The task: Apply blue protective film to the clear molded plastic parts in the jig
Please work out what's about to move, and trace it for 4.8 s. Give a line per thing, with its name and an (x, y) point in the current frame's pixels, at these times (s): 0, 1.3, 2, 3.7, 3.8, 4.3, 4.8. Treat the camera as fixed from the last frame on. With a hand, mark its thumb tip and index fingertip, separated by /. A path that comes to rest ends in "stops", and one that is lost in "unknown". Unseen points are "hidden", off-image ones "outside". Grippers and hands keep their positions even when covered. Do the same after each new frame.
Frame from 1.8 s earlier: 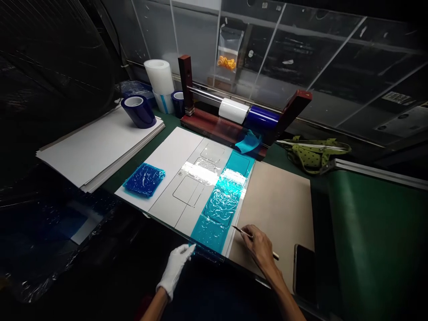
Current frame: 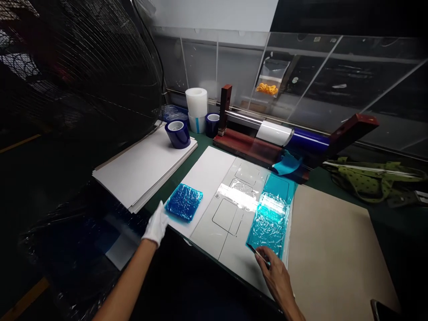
slim metal craft knife: (262, 259) (302, 247) (327, 253) (269, 263) (267, 260) (261, 227) (259, 222)
blue film-covered plastic part: (267, 234) (267, 234) (265, 238) (188, 210) stops
right hand: (257, 253)/(255, 252) (287, 232)/(283, 234) (314, 245)/(310, 246) (266, 245)/(261, 241) (266, 244)/(261, 240) (260, 225)/(259, 227) (256, 216)/(254, 219)

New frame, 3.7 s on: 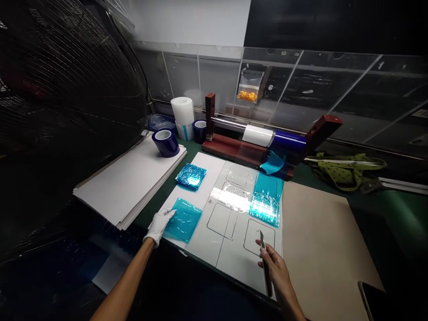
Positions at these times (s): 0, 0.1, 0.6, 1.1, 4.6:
slim metal craft knife: (265, 263) (264, 260) (255, 228) (253, 222) hidden
clear protective film strip: (235, 189) (235, 189) (235, 189) (237, 191) (211, 214)
left hand: (176, 207)/(175, 209) (174, 206)/(173, 208) (220, 209)/(216, 193) (236, 208)/(241, 191) (170, 222)/(184, 219)
right hand: (261, 246)/(256, 242) (261, 245)/(257, 241) (254, 226)/(254, 228) (249, 217)/(248, 221) (250, 197)/(257, 202)

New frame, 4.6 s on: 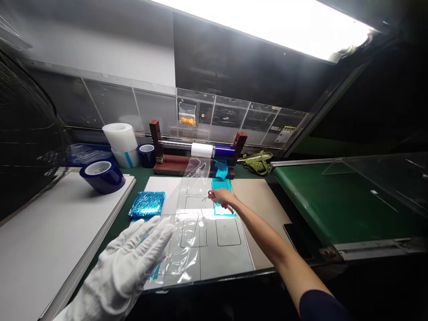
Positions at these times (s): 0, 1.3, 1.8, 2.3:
red-handled cutters: (217, 198) (276, 203) (275, 216) (289, 266)
clear protective film strip: (187, 223) (201, 234) (205, 234) (197, 234)
left hand: (150, 248)/(170, 230) (168, 272)/(200, 259) (179, 273)/(205, 262) (182, 284)/(200, 272)
right hand: (212, 201)/(217, 203) (277, 210)/(281, 210) (273, 219)/(278, 222) (286, 271)/(291, 275)

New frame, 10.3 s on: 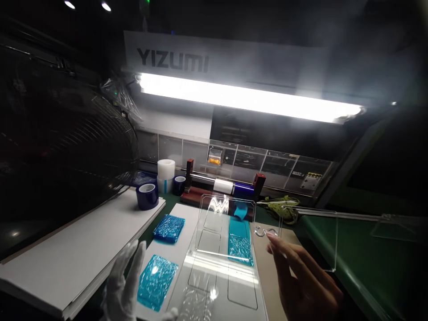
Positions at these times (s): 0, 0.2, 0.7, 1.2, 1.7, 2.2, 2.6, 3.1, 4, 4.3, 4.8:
clear molded plastic part: (257, 232) (250, 240) (228, 252) (220, 259) (215, 257) (207, 268) (206, 266) (213, 275) (260, 282) (288, 290) (292, 293)
right hand: (275, 250)/(271, 240) (268, 256)/(261, 244) (255, 262)/(247, 253) (234, 273)/(224, 266) (270, 303)/(275, 226) (255, 314)/(246, 235) (257, 317)/(251, 238) (269, 311)/(255, 238) outside unknown

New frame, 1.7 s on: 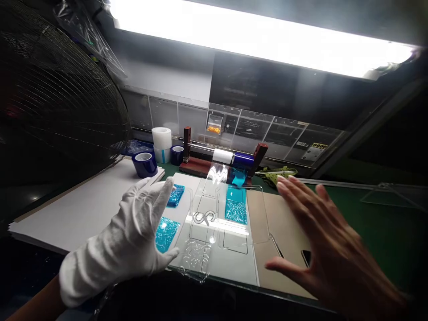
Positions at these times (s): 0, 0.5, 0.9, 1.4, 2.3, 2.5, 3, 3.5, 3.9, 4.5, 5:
slim metal craft knife: (278, 248) (278, 248) (278, 248) (278, 248) (278, 248) (278, 248) (278, 248) (276, 247) (296, 256) (309, 269) (301, 280)
clear molded plastic part: (211, 218) (203, 227) (201, 226) (209, 232) (252, 237) (277, 243) (279, 245) (280, 246) (298, 256) (324, 262) (330, 262)
left hand: (176, 237)/(170, 181) (175, 258)/(172, 192) (183, 265)/(188, 198) (194, 261)/(204, 202) (252, 247)/(235, 208) (284, 253)/(264, 217) (288, 253)/(265, 218) (291, 261)/(267, 224) (315, 289)/(283, 227) (329, 299)/(312, 228) (336, 299)/(321, 227)
right hand: (264, 258)/(281, 189) (246, 262)/(244, 199) (248, 263)/(249, 202) (260, 260)/(254, 202) outside/(385, 306) outside outside (286, 241)/(284, 242) (303, 236)/(293, 241) (365, 303)/(339, 272) (335, 301)/(316, 278)

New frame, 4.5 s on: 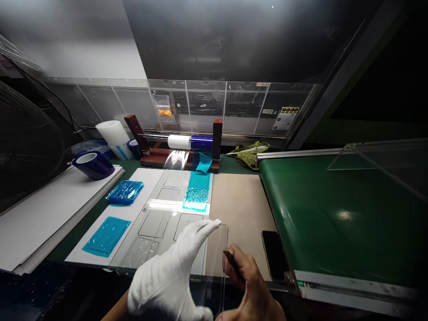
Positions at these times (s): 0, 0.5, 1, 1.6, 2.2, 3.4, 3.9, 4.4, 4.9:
slim metal craft knife: (232, 263) (232, 271) (257, 271) (260, 250) stops
clear molded plastic part: (214, 266) (217, 267) (208, 243) (182, 250) (146, 246) hidden hidden hidden hidden
blue protective film strip: (197, 191) (197, 191) (197, 191) (197, 191) (197, 191) (197, 191) (198, 192) (193, 203) (191, 223)
left hand: (204, 315)/(214, 222) (207, 317)/(222, 220) (207, 269)/(213, 207) (167, 222)/(205, 239) (141, 228)/(165, 234) (109, 269)/(127, 272) unknown
right hand: outside/(233, 276) (211, 317)/(220, 279) (234, 281)/(246, 272) (205, 252)/(216, 215) (154, 255)/(163, 213) (161, 216)/(170, 197) (203, 182)/(210, 189) (192, 203)/(206, 197) (184, 249)/(199, 241)

